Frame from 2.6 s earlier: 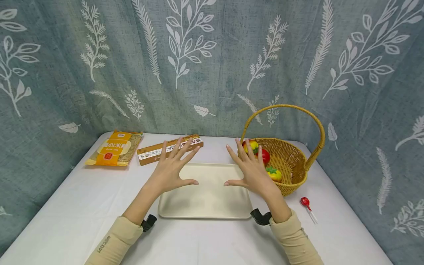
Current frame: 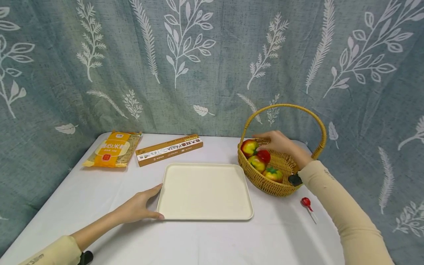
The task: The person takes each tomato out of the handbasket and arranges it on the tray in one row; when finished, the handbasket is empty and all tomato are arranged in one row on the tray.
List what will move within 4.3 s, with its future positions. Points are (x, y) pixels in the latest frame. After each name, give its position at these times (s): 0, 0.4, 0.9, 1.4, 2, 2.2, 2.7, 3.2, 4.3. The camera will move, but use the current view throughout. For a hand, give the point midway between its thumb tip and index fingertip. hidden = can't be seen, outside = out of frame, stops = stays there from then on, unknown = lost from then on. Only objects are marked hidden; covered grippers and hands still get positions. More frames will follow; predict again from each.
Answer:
yellow-red tomato with green stem: (250, 148) (250, 148) (249, 148) (249, 148) (249, 148) (250, 147) (254, 144) (258, 143) (247, 146)

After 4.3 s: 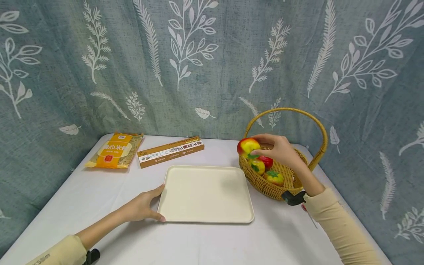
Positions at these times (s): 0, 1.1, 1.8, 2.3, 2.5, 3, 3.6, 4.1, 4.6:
yellow-red tomato with green stem: (248, 148) (208, 166) (191, 176) (182, 187) (181, 187) (180, 184) (176, 183) stops
right hand: (255, 145) (217, 161) (198, 171) (189, 180) (187, 179) (186, 172) (187, 178) stops

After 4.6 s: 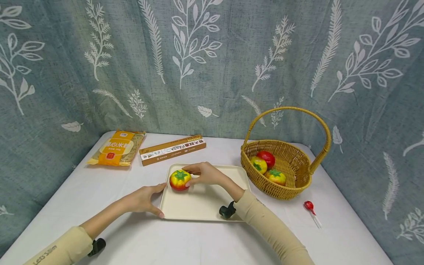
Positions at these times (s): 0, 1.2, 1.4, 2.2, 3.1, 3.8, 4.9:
right hand: (191, 175) (214, 165) (220, 161) (245, 154) (257, 152) (259, 157) (259, 161)

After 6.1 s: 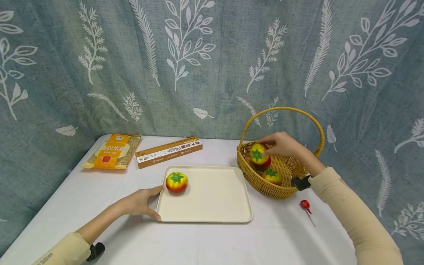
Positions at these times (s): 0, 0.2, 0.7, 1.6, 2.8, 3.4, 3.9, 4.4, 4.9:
yellow-red tomato with green stem: (259, 154) (259, 153) (254, 150) (245, 150) (211, 172) (203, 181) (200, 183) stops
right hand: (262, 148) (263, 147) (260, 145) (257, 146) (221, 166) (212, 173) (210, 174) stops

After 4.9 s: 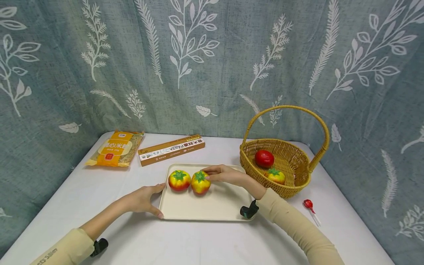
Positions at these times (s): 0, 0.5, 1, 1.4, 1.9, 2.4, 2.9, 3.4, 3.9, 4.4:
right hand: (209, 173) (211, 172) (215, 171) (219, 170) (229, 166) (239, 162) (251, 160) (261, 160) (269, 161) (273, 163)

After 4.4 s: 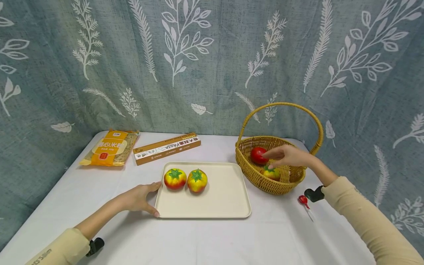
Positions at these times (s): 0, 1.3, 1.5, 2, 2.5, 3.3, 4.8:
yellow-red tomato with green stem: (270, 173) (269, 171) (270, 170) (271, 162) (264, 157) (257, 153) (223, 175)
right hand: (268, 160) (270, 167) (271, 165) (273, 156) (269, 152) (261, 149) (226, 172)

